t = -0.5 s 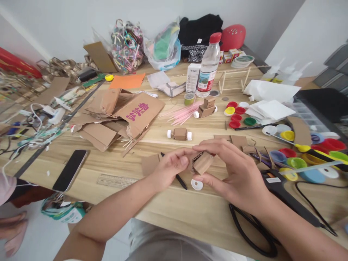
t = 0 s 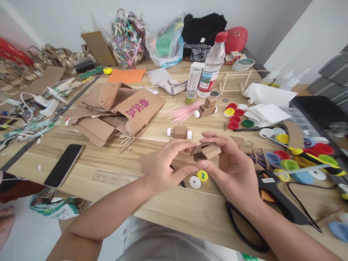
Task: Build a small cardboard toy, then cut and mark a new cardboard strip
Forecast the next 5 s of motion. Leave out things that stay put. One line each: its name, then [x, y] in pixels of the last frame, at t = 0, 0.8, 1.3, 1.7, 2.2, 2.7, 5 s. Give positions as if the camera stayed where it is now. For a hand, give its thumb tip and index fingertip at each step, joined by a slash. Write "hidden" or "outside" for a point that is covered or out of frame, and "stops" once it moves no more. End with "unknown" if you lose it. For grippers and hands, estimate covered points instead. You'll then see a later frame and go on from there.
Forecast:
small folded cardboard piece: [206, 152] [195, 158] [197, 159] [194, 158] [193, 159] [189, 158] [192, 160]
left hand: [200, 166]/[196, 146] [199, 164]/[201, 152] [197, 164]/[201, 155] [191, 161]/[197, 156] [190, 161]/[196, 156] [187, 161]/[194, 157] [190, 161]/[192, 160]
right hand: [195, 159]/[197, 143] [213, 160]/[201, 160] [208, 157]/[200, 162] [203, 156]/[193, 163] [201, 158]/[190, 166] [192, 162]/[187, 162] [199, 158]/[199, 164]

